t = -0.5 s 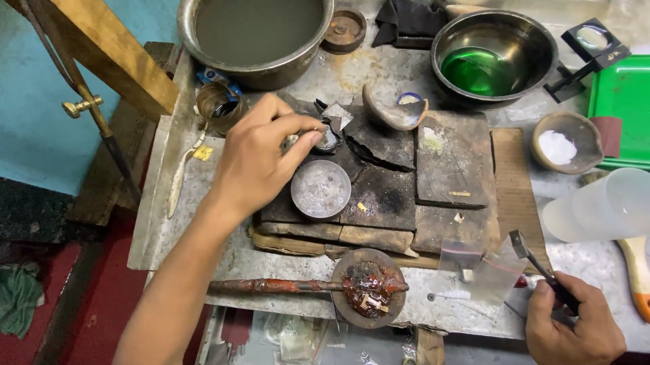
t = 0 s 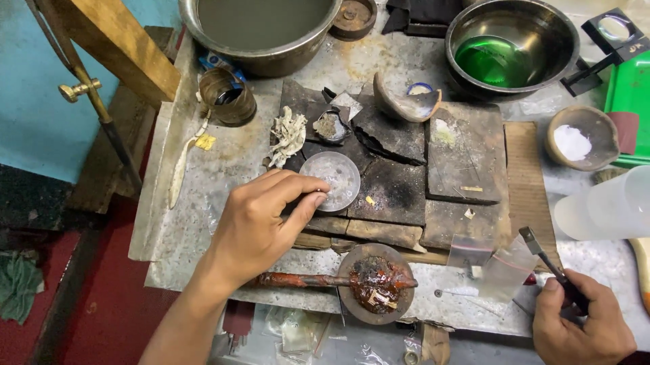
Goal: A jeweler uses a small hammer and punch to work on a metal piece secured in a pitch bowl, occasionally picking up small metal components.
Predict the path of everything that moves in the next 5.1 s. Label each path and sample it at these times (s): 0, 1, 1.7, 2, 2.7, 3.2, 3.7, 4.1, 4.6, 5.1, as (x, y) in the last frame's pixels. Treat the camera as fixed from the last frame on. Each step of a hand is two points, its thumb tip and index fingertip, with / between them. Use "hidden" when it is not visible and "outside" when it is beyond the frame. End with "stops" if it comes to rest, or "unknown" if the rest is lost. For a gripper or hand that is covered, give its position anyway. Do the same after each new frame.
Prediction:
thin metal punch: (326, 193) (326, 193) (349, 262) (382, 303) (381, 300) (382, 299) (380, 300) (379, 302) (348, 275) (324, 178)
left hand: (322, 199)/(325, 186) (323, 198)/(326, 185) (353, 266)/(356, 255) (380, 306)/(378, 296) (378, 300)/(379, 293) (379, 301)/(380, 292) (380, 300)/(376, 294) (378, 300)/(376, 295) (350, 282)/(354, 272) (322, 183)/(325, 171)

